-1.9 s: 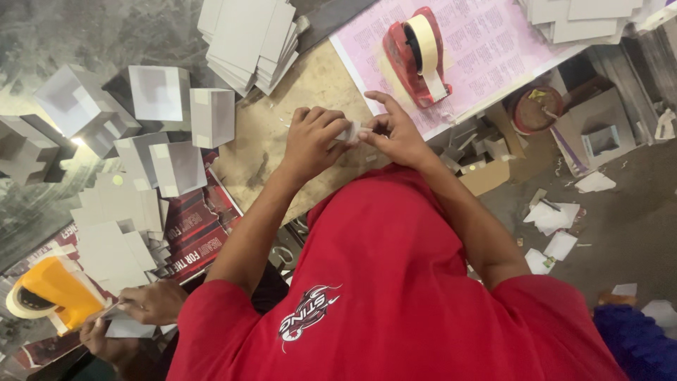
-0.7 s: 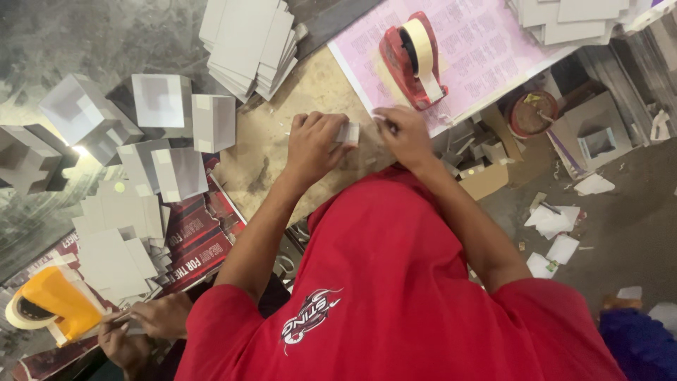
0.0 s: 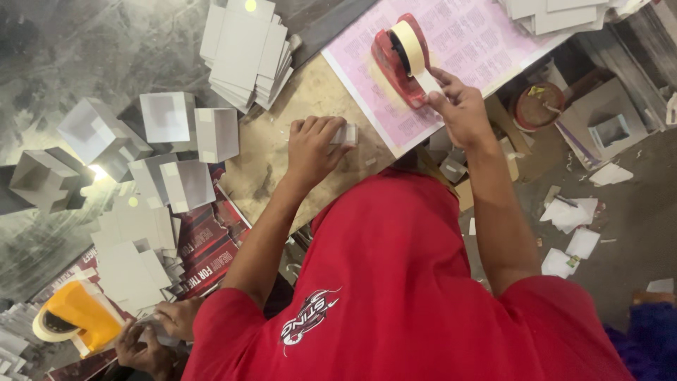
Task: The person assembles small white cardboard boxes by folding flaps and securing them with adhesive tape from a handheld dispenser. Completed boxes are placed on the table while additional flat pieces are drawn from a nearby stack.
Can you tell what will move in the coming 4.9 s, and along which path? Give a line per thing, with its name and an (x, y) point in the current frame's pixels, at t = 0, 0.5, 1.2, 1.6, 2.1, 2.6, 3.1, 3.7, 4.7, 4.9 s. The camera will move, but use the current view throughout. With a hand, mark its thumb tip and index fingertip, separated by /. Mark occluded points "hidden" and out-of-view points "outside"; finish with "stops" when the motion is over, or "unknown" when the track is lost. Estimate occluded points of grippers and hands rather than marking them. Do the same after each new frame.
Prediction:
left hand: (353, 147)/(342, 122) (350, 143)/(342, 118) (355, 154)/(348, 120) (354, 154)/(348, 119) (357, 149)/(347, 113) (332, 111)/(327, 111) (329, 145)/(317, 143) (361, 152)/(344, 119) (364, 144)/(346, 122) (364, 147)/(348, 123)
right hand: (429, 96)/(430, 100) (460, 95)/(465, 87) (428, 94)/(452, 64) (432, 100)/(451, 73) (460, 97)/(478, 72) (404, 153)/(429, 113) (364, 140)/(347, 110) (342, 148)/(350, 98) (393, 117)/(416, 80) (385, 124)/(397, 79)

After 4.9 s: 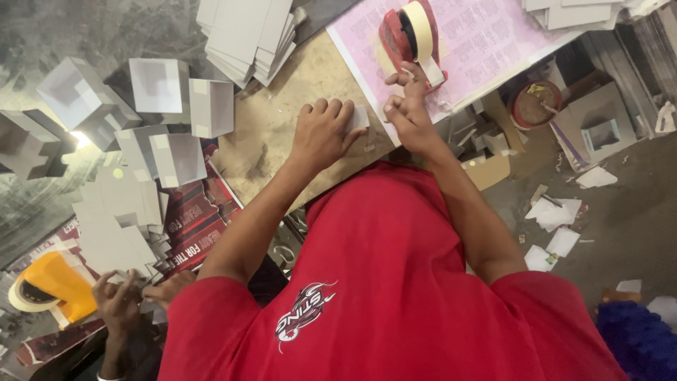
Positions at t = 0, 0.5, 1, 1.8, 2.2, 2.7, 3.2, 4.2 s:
small white cardboard box: (349, 120) (349, 120) (348, 121) (342, 112) (334, 117) (347, 130) stops
left hand: (364, 132)/(349, 106) (364, 131)/(350, 105) (362, 131)/(348, 105) (357, 139)/(353, 120) (343, 139)/(330, 107) (358, 146)/(353, 115) (359, 145)/(356, 115) (361, 143)/(359, 116)
right hand: (387, 109)/(403, 63) (368, 115)/(371, 68) (359, 121)/(362, 83) (369, 104)/(380, 90) (358, 126)/(351, 77) (361, 133)/(354, 95) stops

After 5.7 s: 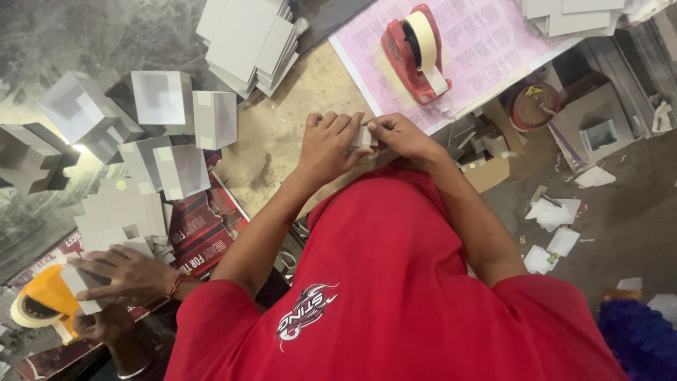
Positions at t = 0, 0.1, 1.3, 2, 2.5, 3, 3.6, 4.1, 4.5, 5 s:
small white cardboard box: (354, 135) (355, 136) (451, 167) outside stops
white cardboard box blank: (244, 34) (244, 34) (244, 34) (243, 24) (363, 125) (365, 108) (356, 126) (350, 116) (347, 119) (355, 132)
left hand: (371, 151)/(359, 113) (371, 154)/(360, 114) (295, 85)/(295, 54) (277, 90)/(301, 24) (331, 163)/(309, 76) (348, 134)/(336, 95) (330, 117)/(323, 111) (330, 130)/(326, 111) (335, 125)/(343, 95) (360, 137)/(358, 106)
right hand: (369, 124)/(368, 140) (369, 132)/(364, 138) (478, 195)/(475, 185) (443, 180)/(448, 162) (410, 105)/(390, 83) (385, 123)/(403, 80) (391, 126)/(381, 92) (363, 112)/(360, 85) (362, 109)/(355, 91) (360, 150)/(366, 105)

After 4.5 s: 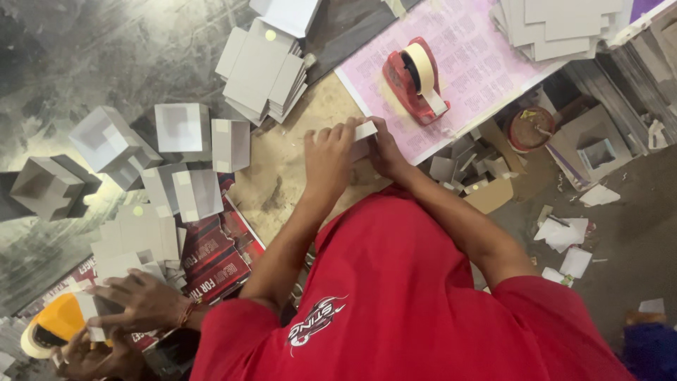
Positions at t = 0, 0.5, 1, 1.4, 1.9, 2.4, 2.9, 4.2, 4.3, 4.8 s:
white cardboard box blank: (354, 140) (359, 152) (357, 152) (358, 152) (359, 150) stops
left hand: (342, 148)/(350, 120) (366, 159)/(364, 129) (369, 161)/(361, 130) (369, 159)/(361, 130) (369, 159)/(362, 130) (372, 160)/(362, 129) (372, 159)/(362, 129) (374, 162)/(364, 131) (375, 162)/(364, 128) (371, 157)/(363, 127)
right hand: (367, 133)/(360, 117) (366, 171)/(371, 129) (428, 103)/(426, 108) (439, 118)/(438, 124) (447, 110)/(463, 85) (436, 115)/(453, 87) (469, 124)/(486, 96) (484, 120)/(518, 72) (493, 115)/(539, 66) (387, 143)/(396, 87)

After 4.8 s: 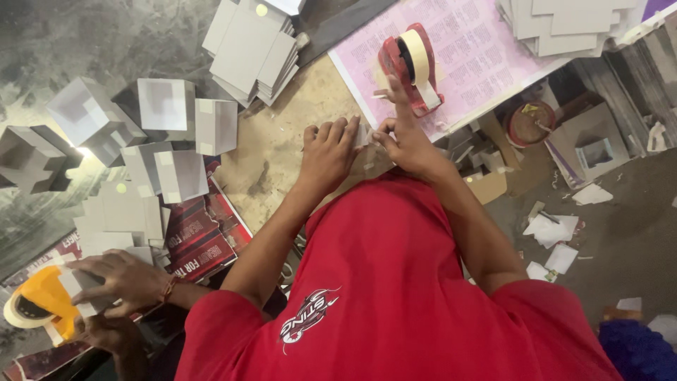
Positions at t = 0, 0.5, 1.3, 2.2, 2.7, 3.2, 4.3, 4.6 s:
left hand: (361, 147)/(354, 116) (360, 147)/(353, 115) (346, 140)/(329, 110) (349, 128)/(337, 135) (354, 124)/(341, 131) (354, 121)/(344, 129) stops
right hand: (378, 134)/(390, 76) (365, 138)/(349, 80) (359, 144)/(384, 93) (356, 148)/(360, 96) (356, 140)/(357, 90) (358, 139)/(363, 86) (364, 145)/(392, 93) (359, 139)/(369, 99)

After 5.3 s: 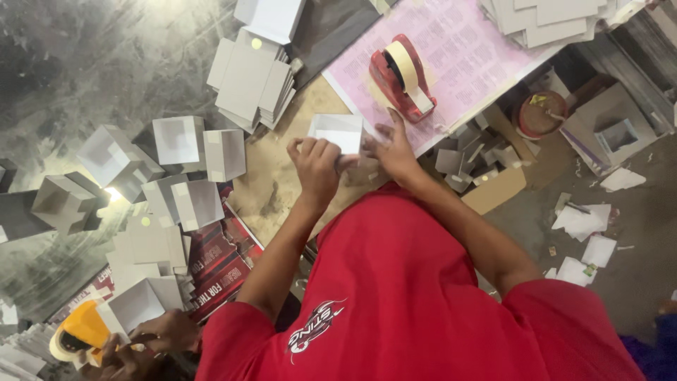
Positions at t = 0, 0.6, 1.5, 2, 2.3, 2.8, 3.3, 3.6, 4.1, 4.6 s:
white cardboard box blank: (335, 137) (346, 145) (346, 143) (347, 141) (347, 143) (347, 142) (347, 143) (347, 141) (351, 153) (351, 154)
left hand: (357, 154)/(336, 158) (353, 155)/(345, 129) (356, 152)/(350, 127) (355, 152)/(348, 129) (355, 151)/(348, 127) (357, 151)/(349, 128) (357, 152)/(349, 130) (353, 148)/(345, 124) (354, 141)/(317, 127) (348, 126)/(323, 121)
right hand: (370, 139)/(391, 110) (373, 153)/(371, 110) (365, 140)/(364, 100) (364, 140)/(357, 131) (387, 134)/(387, 124) (428, 97)/(426, 100) (465, 112)/(473, 113) (459, 107)/(482, 81) (369, 177)/(366, 136) (368, 166)/(363, 130)

